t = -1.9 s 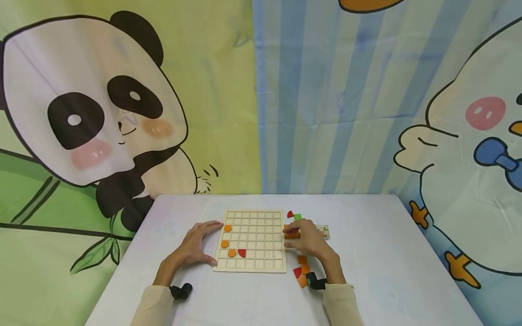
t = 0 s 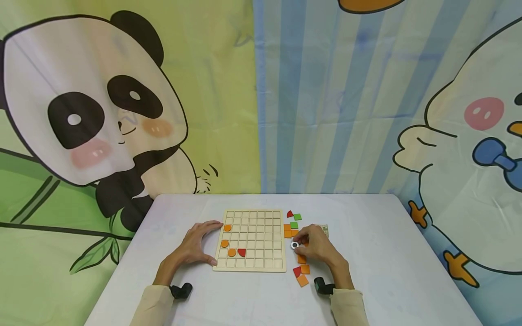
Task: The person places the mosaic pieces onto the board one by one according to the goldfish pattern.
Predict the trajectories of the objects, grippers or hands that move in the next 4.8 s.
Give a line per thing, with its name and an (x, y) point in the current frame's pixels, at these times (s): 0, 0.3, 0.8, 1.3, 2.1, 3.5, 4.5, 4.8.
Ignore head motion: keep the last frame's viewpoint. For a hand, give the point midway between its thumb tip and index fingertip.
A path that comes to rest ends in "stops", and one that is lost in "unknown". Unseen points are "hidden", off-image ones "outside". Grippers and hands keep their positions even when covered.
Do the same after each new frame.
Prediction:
round white eye piece with black pupil: (294, 244) (292, 244) (278, 243) (267, 243) (253, 242) (242, 243) stops
right hand: (292, 248) (289, 247) (276, 246) (265, 246) (250, 245) (240, 243) (279, 236) (297, 239)

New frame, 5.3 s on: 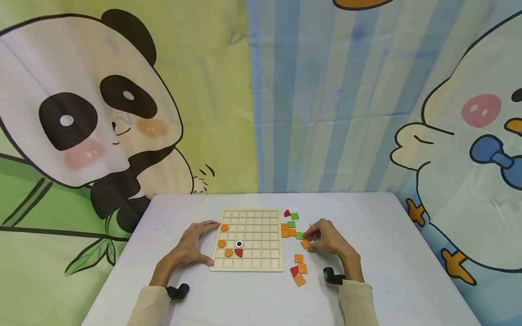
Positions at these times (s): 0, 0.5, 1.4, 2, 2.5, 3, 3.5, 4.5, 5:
orange square tile: (305, 244) (305, 245) (302, 240) (293, 238) (280, 236) (270, 238) (264, 237) (252, 234) (247, 235)
right hand: (304, 244) (305, 247) (301, 244) (292, 242) (280, 240) (269, 241) (263, 240) (251, 237) (246, 237)

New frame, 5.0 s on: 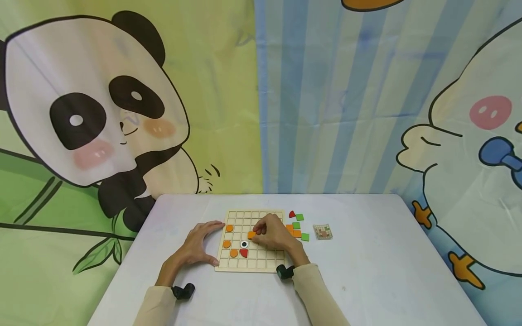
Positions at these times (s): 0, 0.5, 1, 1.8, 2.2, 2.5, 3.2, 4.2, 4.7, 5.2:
right hand: (251, 238) (247, 239) (246, 237) (243, 237) (245, 235) (252, 234) (274, 221) (289, 214) stops

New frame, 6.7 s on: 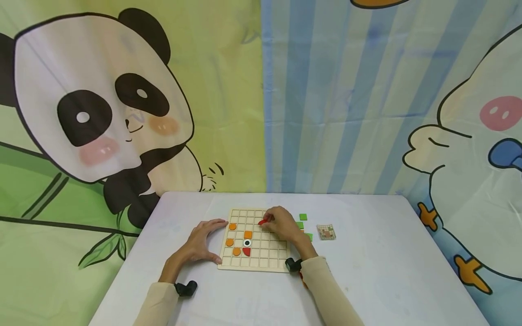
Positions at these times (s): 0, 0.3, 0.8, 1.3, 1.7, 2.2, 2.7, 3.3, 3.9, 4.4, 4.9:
red quarter-circle tile: (263, 221) (257, 222) (252, 224) (250, 226) stops
right hand: (261, 225) (255, 225) (249, 226) (249, 226) (247, 228) (247, 226) (261, 222) (286, 226) (291, 238) (294, 241) (294, 244)

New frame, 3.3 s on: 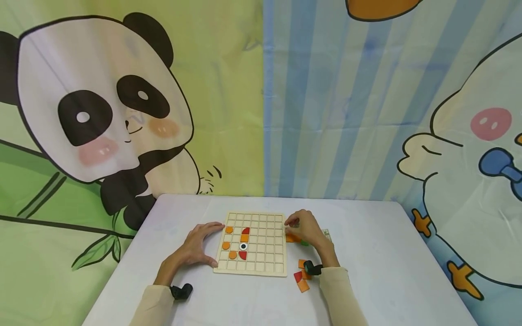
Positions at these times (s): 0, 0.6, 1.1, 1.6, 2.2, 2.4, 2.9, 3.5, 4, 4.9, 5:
orange square tile: (290, 239) (289, 239) (290, 243) (291, 244) (286, 244) (280, 246) (268, 251) (257, 253) (253, 256) stops
right hand: (283, 229) (288, 241) (290, 245) (291, 247) (285, 247) (280, 250) (267, 254) (256, 257) (252, 259) stops

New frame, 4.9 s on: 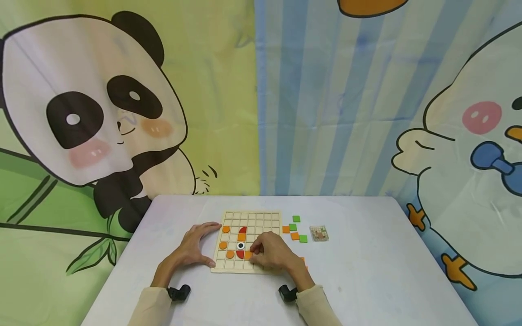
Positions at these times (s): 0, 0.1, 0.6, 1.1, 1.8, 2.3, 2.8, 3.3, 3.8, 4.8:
orange square tile: (294, 236) (294, 236) (295, 237) (295, 237) (294, 238) (291, 237) (284, 239) (274, 242) (267, 246) (254, 245)
right hand: (248, 257) (249, 256) (279, 239) (293, 238) (294, 240) (291, 239) (284, 242) (274, 246) (268, 248) (253, 247)

